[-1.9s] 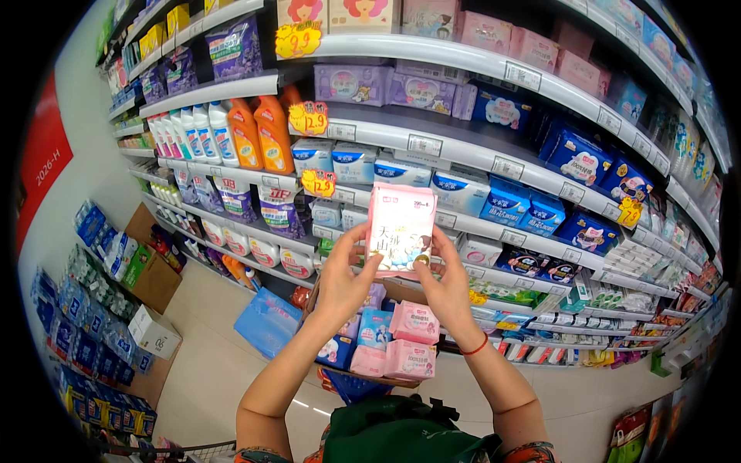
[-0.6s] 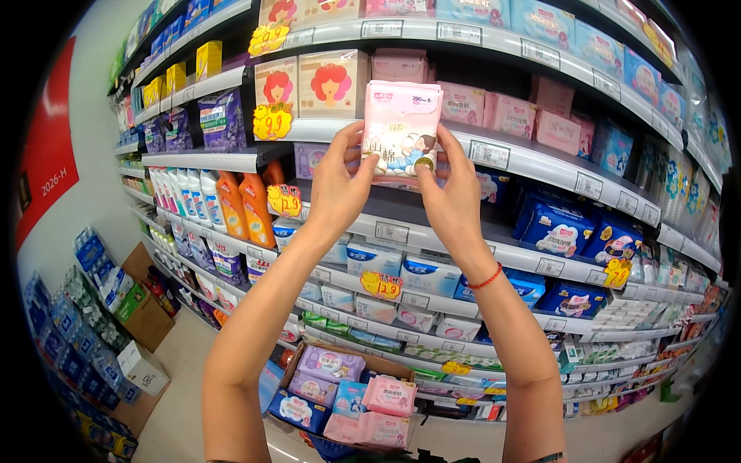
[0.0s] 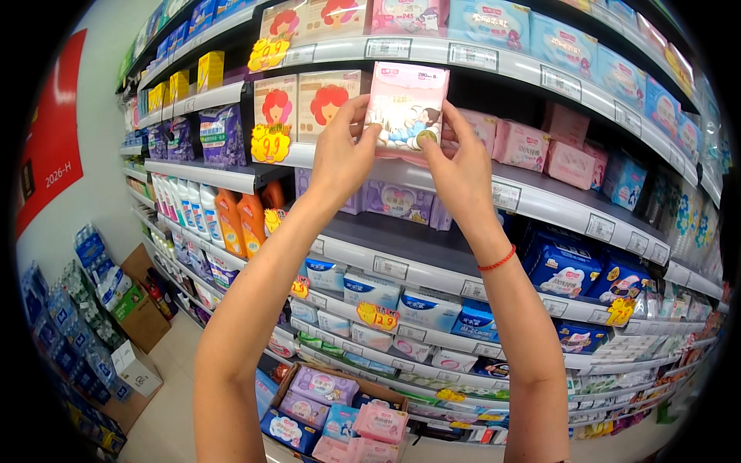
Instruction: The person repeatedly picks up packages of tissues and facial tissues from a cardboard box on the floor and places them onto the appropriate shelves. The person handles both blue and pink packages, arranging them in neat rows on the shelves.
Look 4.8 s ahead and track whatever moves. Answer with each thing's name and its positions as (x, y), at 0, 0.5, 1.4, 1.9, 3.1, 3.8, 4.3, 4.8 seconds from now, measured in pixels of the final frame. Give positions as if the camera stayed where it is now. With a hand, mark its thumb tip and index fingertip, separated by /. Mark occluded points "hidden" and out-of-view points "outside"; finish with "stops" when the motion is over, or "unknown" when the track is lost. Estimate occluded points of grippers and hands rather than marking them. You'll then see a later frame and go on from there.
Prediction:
tall pink pack with cartoon illustration: (408, 109) (407, 102) (399, 104) (393, 119) stops
left hand: (377, 126)/(370, 100) (379, 121)/(382, 95) (387, 138)/(397, 120) (386, 157)/(390, 128) (341, 330)/(349, 295) (330, 395)/(336, 369) (344, 429)/(350, 408) (360, 453)/(362, 435)
right hand: (422, 141)/(439, 108) (426, 130)/(437, 104) (418, 133)/(416, 109) (420, 149)/(422, 121) (348, 331)/(353, 297) (335, 397)/(339, 372) (347, 430)/(353, 409) (382, 455)/(389, 439)

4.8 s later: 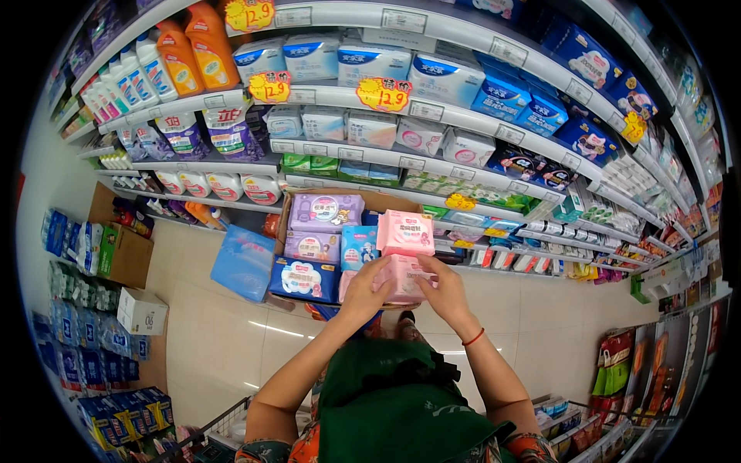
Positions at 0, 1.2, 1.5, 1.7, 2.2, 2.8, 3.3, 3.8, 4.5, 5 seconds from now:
pink 100% cotton pack: (404, 280) (413, 272) (431, 250) (445, 234) (505, 172) (578, 110) (596, 62) (599, 27) outside outside
left hand: (392, 283)/(388, 259) (395, 286)/(383, 258) (408, 269)/(396, 232) (421, 251)/(409, 212) (479, 191)/(468, 141) (553, 124)/(548, 67) (572, 68)/(562, 15) (577, 27)/outside outside unknown
right hand: (417, 279)/(419, 257) (435, 282)/(441, 263) (451, 268)/(460, 242) (466, 256)/(478, 226) (525, 206)/(543, 168) (593, 149)/(607, 116) (613, 103)/(627, 73) (617, 67)/(629, 40) (641, 28)/(649, 14) unknown

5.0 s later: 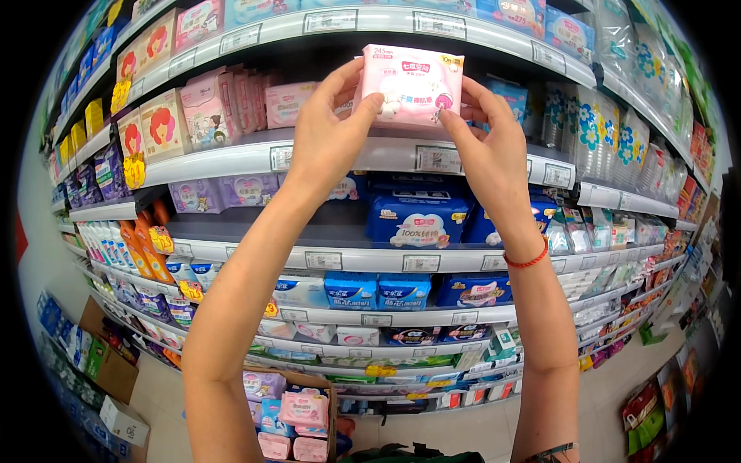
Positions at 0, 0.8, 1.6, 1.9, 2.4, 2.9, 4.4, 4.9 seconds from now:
pink 100% cotton pack: (411, 87) (364, 100) (324, 104) (324, 104) (324, 104) (324, 104) (324, 104) (337, 106)
left hand: (379, 99)/(365, 65) (359, 116)/(338, 61) (401, 108)/(405, 76) (404, 113)/(396, 90) (385, 122)/(384, 122) (393, 107)/(384, 82) (379, 91)/(395, 76) (324, 114)/(291, 87)
right hand: (445, 114)/(454, 82) (401, 114)/(395, 96) (404, 113)/(401, 108) (439, 112)/(437, 101) (450, 115)/(448, 115) (441, 108)/(448, 95) (426, 103)/(422, 96) (364, 117)/(373, 106)

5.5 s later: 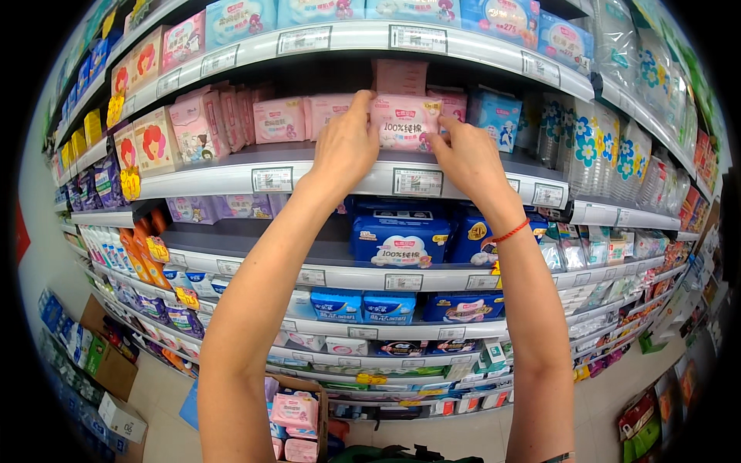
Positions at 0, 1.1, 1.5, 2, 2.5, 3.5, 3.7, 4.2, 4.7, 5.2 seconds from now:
pink soft-mesh pack: (295, 411) (295, 411) (295, 411) (295, 411) (295, 411) (304, 413) (298, 407) (264, 368) (226, 300) (218, 211)
left hand: (373, 125)/(372, 96) (374, 210)/(366, 165) (299, 307)/(293, 262) (272, 376)/(266, 345) (283, 403)/(281, 383) (291, 418)/(289, 406) (284, 416)/(281, 400) (253, 384)/(245, 354) (218, 321)/(208, 283) (204, 237)/(196, 200)
right hand: (434, 134)/(439, 132) (385, 212)/(385, 179) (306, 311)/(303, 275) (274, 376)/(273, 353) (295, 403)/(297, 389) (320, 420)/(329, 410) (311, 417)/(323, 405) (286, 385)/(297, 363) (258, 323)/(271, 288) (249, 234)/(268, 193)

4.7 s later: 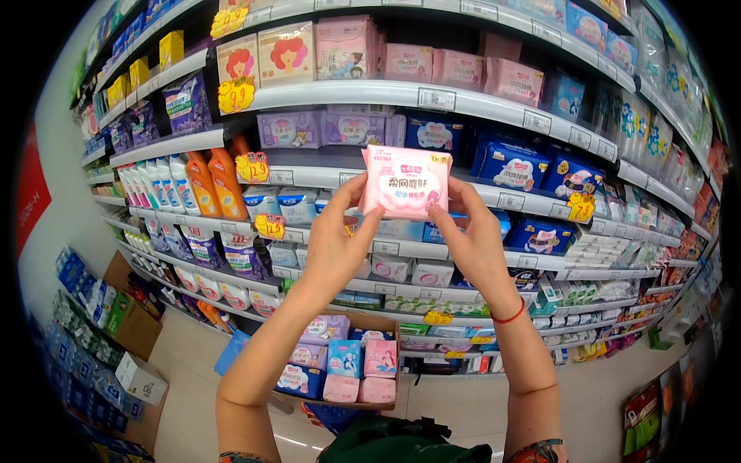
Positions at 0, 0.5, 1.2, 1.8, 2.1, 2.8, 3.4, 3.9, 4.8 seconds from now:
pink soft-mesh pack: (406, 183) (415, 104) (416, 50) (410, 54) (409, 61) stops
left hand: (379, 211)/(367, 176) (385, 127)/(373, 97) (389, 65)/(381, 43) (386, 65)/(383, 53) (388, 69)/(388, 67) (413, 94)/(408, 73) (400, 168)/(398, 138) (378, 254)/(379, 220) (366, 348)/(366, 325)
right hand: (431, 208)/(441, 180) (440, 128)/(449, 103) (438, 71)/(452, 51) (434, 68)/(440, 58) (435, 70)/(439, 67) (426, 94)/(426, 79) (410, 163)/(412, 140) (389, 250)/(391, 225) (371, 346)/(373, 329)

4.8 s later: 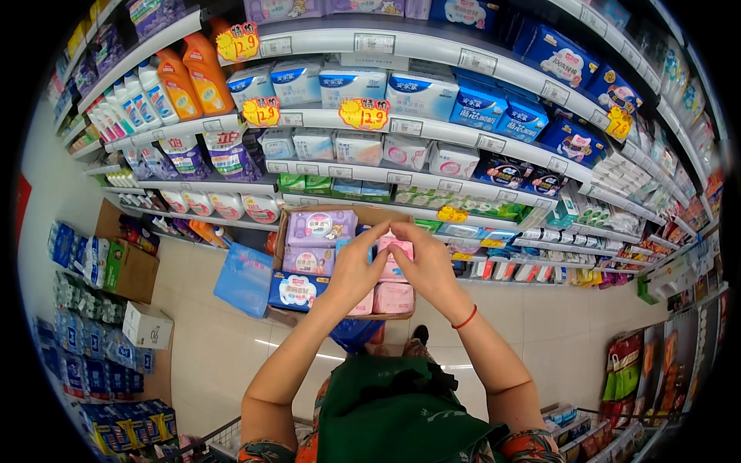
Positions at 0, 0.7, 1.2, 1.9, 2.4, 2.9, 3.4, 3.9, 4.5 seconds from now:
pink 100% cotton pack: (362, 303) (361, 298) (358, 299) (359, 267) (361, 267) (360, 269) (391, 247) (473, 155) (580, 32)
left hand: (386, 250)/(386, 222) (361, 306)/(356, 284) (353, 313)/(342, 286) (344, 258)/(340, 234) (348, 281)/(329, 251) (362, 295)/(333, 272) (381, 274)/(355, 237) (437, 189)/(418, 128) (521, 51)/outside
right hand: (393, 248)/(395, 227) (375, 300)/(376, 288) (363, 311)/(375, 290) (373, 262)/(383, 243) (378, 259)/(386, 248) (373, 267)/(384, 262) (404, 250)/(411, 231) (480, 179)/(490, 157) (568, 68)/(575, 47)

